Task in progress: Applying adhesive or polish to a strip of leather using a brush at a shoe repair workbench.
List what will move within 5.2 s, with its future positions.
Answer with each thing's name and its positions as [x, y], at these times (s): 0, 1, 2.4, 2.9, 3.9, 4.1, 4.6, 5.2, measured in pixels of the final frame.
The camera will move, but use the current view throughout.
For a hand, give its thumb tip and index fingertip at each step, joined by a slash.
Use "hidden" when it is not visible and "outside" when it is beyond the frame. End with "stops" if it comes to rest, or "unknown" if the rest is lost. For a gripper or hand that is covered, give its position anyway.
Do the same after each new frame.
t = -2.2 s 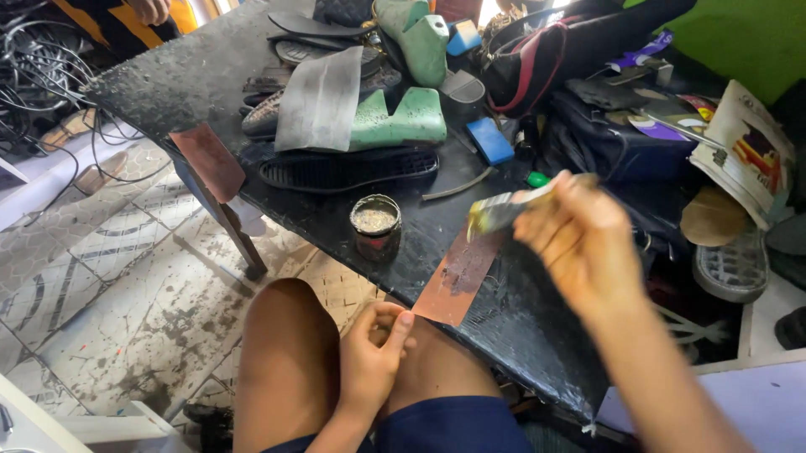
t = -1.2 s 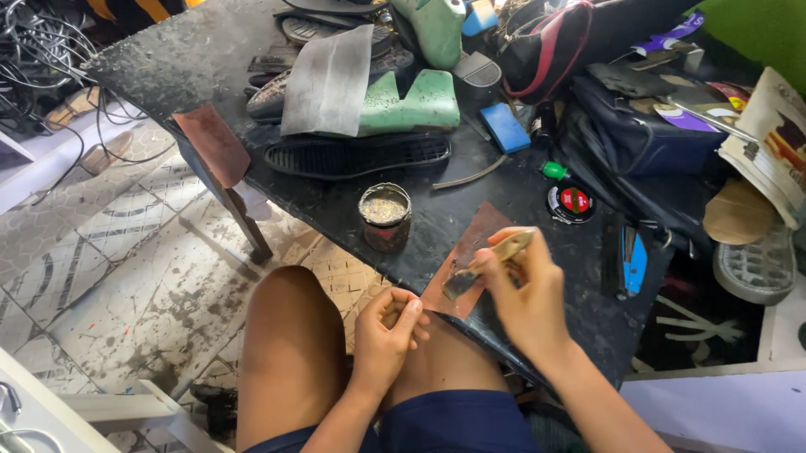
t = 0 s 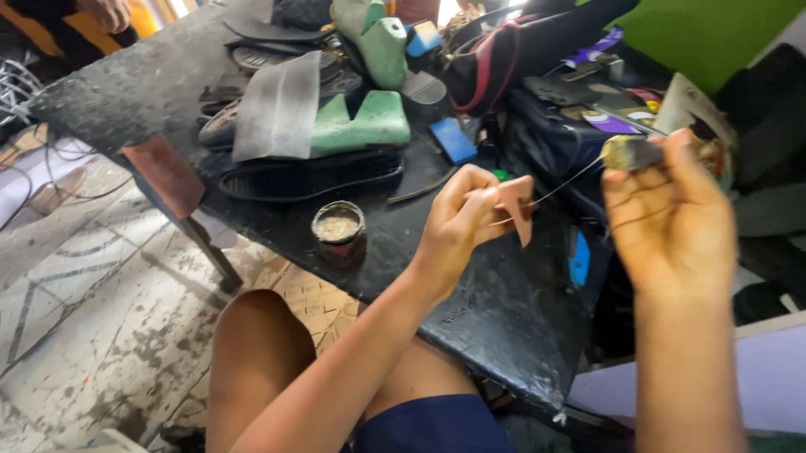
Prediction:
wooden-handled glue brush: [657, 152] [507, 241] [454, 258] [438, 248] [449, 230] [502, 239] [447, 253] [455, 258]
brown leather strip: [516, 205] [471, 277] stops
left hand: [490, 193]/[496, 195] [443, 316]/[442, 305] [461, 340]/[449, 321] stops
right hand: [686, 140]/[670, 144] [489, 248]/[494, 241] [444, 265]/[447, 258] [432, 262]/[435, 253] [437, 240]/[448, 232] [480, 243]/[492, 240] [434, 258]/[449, 257] [436, 262]/[449, 259]

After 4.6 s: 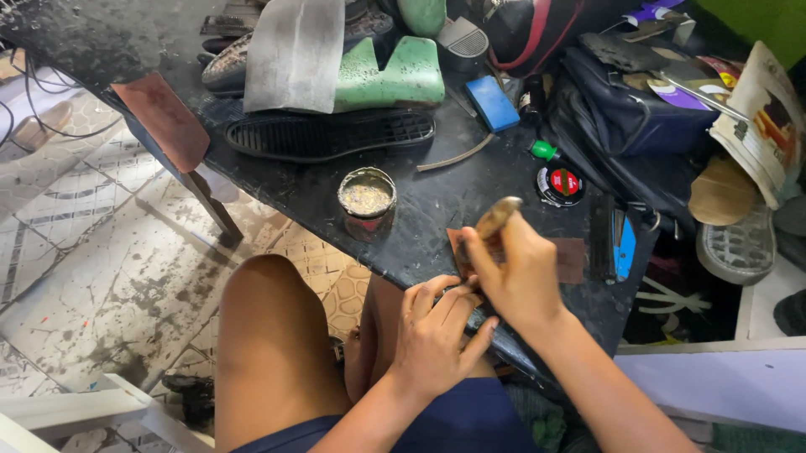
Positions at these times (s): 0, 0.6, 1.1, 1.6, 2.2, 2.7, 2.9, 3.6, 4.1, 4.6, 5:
wooden-handled glue brush: [487, 228] [495, 233] [483, 233] [481, 228] [467, 202] [476, 211] [474, 194] [462, 202] [479, 200] [475, 205] [487, 208]
right hand: [471, 232]/[488, 232] [474, 236]/[488, 234] [469, 244]/[473, 241] [468, 242]/[472, 238] [452, 219]/[459, 209] [457, 222]/[473, 213] [457, 206]/[472, 201] [450, 215]/[461, 205] [457, 206]/[482, 204] [457, 213]/[476, 214] [472, 215]/[489, 215]

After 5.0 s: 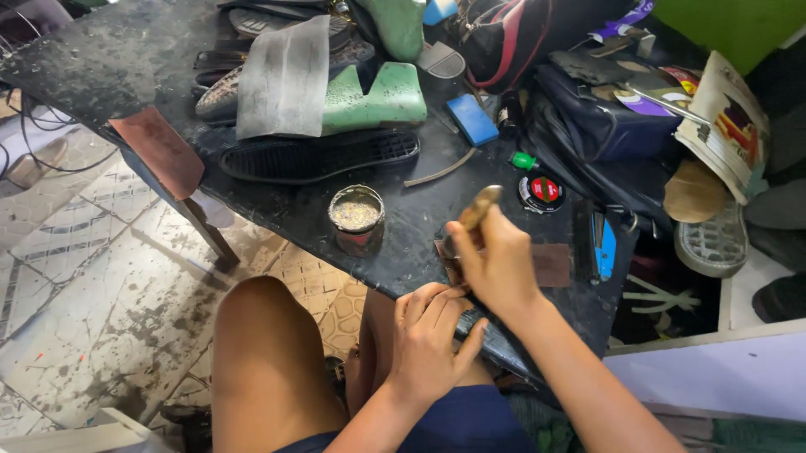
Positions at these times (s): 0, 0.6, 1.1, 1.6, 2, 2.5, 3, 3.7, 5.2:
wooden-handled glue brush: [471, 216] [470, 223] [489, 230] [507, 216] [543, 212] [458, 243] [463, 234] [488, 228] [484, 255]
brown leather strip: [504, 263] [506, 263] [505, 264] [489, 267] [487, 263] [490, 260] [487, 257] [476, 265] [483, 259]
right hand: [458, 223]/[473, 223] [454, 235]/[468, 233] [472, 240]/[483, 235] [488, 226]/[503, 224] [517, 216]/[523, 210] [453, 255]/[453, 249] [453, 249]/[453, 240] [472, 237]/[473, 232] [467, 255]/[474, 250]

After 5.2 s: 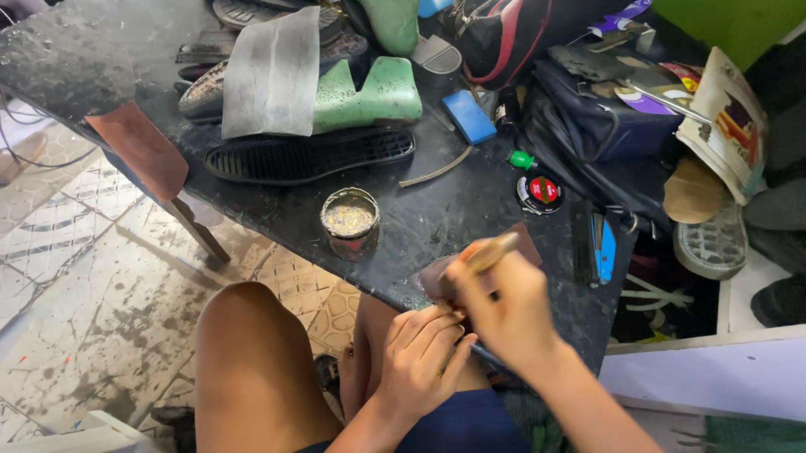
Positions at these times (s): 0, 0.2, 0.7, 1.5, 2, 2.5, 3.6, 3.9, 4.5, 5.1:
wooden-handled glue brush: [480, 262] [523, 233] [540, 213] [460, 121] [401, 183] [350, 199] [562, 108] [639, 76] [506, 280] [505, 267]
glue-crusted round tin lid: [349, 216] [349, 216] [349, 216] [348, 217] [335, 191] [331, 186] [340, 200] [347, 220] stops
left hand: [470, 337]/[460, 329] [469, 336]/[458, 330] [468, 338]/[457, 336] [337, 241]/[325, 219] [316, 199]/[313, 195] [311, 188]/[312, 187] [325, 215]/[317, 206] [345, 264]/[335, 239] [409, 308]/[415, 291] [416, 308]/[417, 289]
right hand: [462, 262]/[469, 256] [495, 238]/[503, 235] [515, 224]/[524, 219] [490, 102]/[487, 101] [397, 179]/[409, 169] [338, 213]/[354, 200] outside [724, 76]/[701, 109] [491, 282]/[512, 262] [495, 275]/[510, 249]

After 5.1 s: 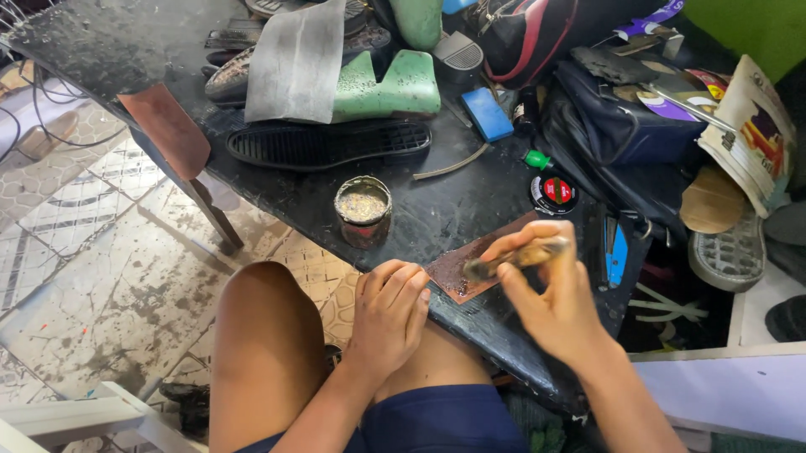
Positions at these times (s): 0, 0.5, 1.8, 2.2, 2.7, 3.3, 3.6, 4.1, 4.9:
wooden-handled glue brush: [515, 257] [490, 260] [483, 281] [486, 278] [520, 266] [526, 246] [560, 229] [553, 236] [549, 246]
right hand: [505, 264]/[522, 239] [487, 260]/[496, 241] [476, 284]/[481, 268] [488, 276]/[497, 259] [502, 273]/[512, 258] [513, 244]/[534, 231] [528, 240]/[547, 231] [528, 244]/[538, 229] [540, 244]/[551, 230]

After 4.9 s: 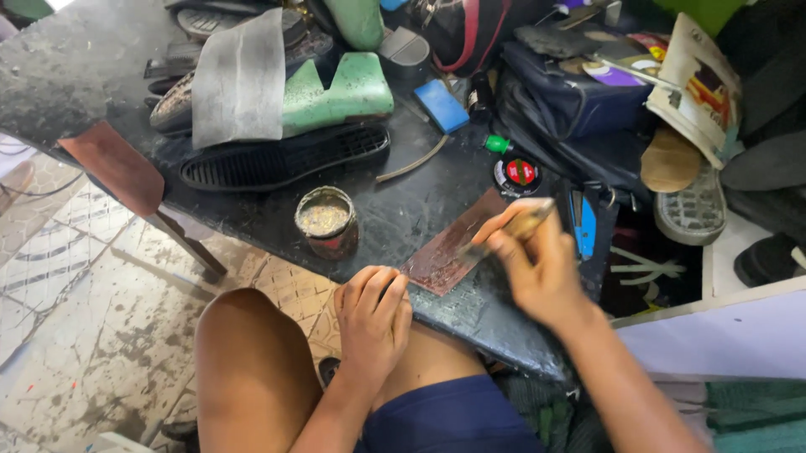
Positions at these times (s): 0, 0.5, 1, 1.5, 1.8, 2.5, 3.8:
wooden-handled glue brush: [509, 232] [514, 226] [522, 212] [529, 201] [537, 203] [501, 241] [455, 235]
right hand: [499, 231]/[508, 216] [499, 230]/[507, 214] [493, 223]/[515, 204] [502, 208]/[536, 193] [510, 208]/[541, 195] [481, 242]/[510, 228] [456, 234]/[463, 213]

